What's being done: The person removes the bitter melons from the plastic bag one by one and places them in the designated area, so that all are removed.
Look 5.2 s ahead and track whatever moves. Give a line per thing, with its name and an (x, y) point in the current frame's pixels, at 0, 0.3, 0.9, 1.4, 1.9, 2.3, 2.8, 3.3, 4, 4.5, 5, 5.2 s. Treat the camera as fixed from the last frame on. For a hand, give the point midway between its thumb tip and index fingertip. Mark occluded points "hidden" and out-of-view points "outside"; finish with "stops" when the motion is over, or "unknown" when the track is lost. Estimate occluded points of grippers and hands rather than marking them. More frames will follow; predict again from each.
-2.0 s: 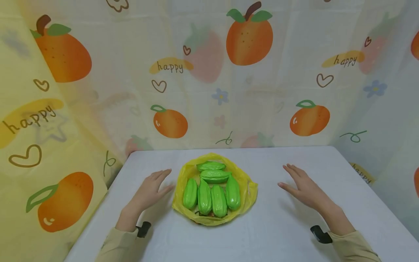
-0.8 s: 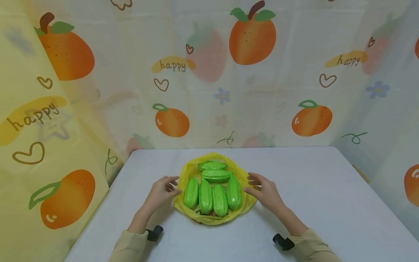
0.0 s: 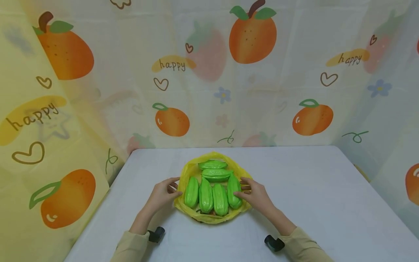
green bitter melon: (234, 191) (234, 191) (234, 192) (234, 192) (235, 190) (237, 188) (241, 183) (247, 179) (255, 176) (261, 174) (266, 173) (269, 173)
right hand: (233, 185) (232, 185) (230, 187) (230, 188) (232, 187) (234, 185) (239, 180) (244, 175) (253, 172) (258, 170) (264, 170) (266, 169)

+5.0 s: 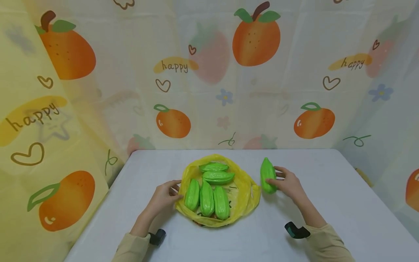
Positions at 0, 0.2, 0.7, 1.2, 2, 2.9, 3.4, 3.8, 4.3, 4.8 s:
green bitter melon: (268, 176) (271, 176) (275, 176) stops
right hand: (266, 173) (268, 173) (272, 173) (274, 173) (273, 173) (272, 174) (273, 173) (274, 172) (278, 170) (275, 166)

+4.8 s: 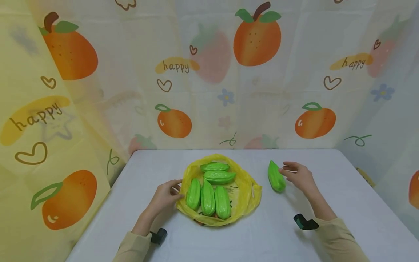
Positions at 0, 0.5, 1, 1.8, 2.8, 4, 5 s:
right hand: (276, 166) (264, 169) (252, 173) (237, 180) (222, 189) (217, 196) (219, 195)

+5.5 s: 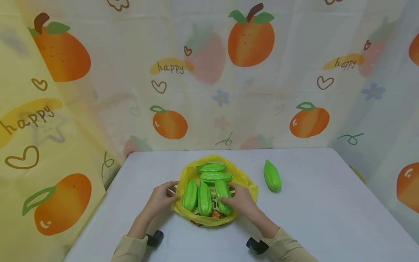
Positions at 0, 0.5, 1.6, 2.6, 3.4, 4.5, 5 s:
green bitter melon: (223, 197) (227, 191) (241, 182) (258, 176) (268, 173) (286, 172) (292, 174)
right hand: (219, 191) (224, 186) (239, 176) (255, 169) (265, 168) (283, 167) (289, 169)

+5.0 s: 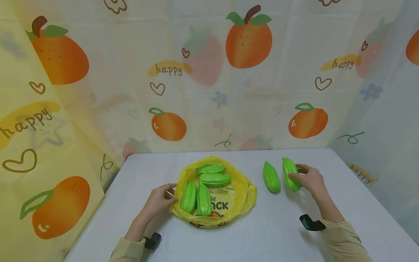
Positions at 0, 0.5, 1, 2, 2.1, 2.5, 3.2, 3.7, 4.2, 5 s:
right hand: (288, 170) (292, 171) (293, 171) (287, 171) (287, 172) (285, 172) (285, 172) (286, 172) (291, 169) (277, 164)

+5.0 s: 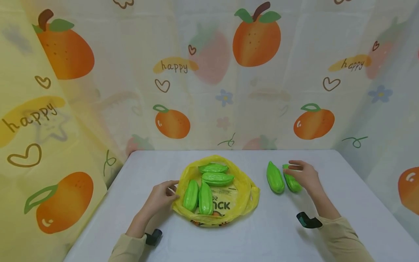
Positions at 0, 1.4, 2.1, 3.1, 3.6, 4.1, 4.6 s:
right hand: (282, 165) (242, 172) (226, 174) (209, 183) (204, 190) (203, 194) (201, 196)

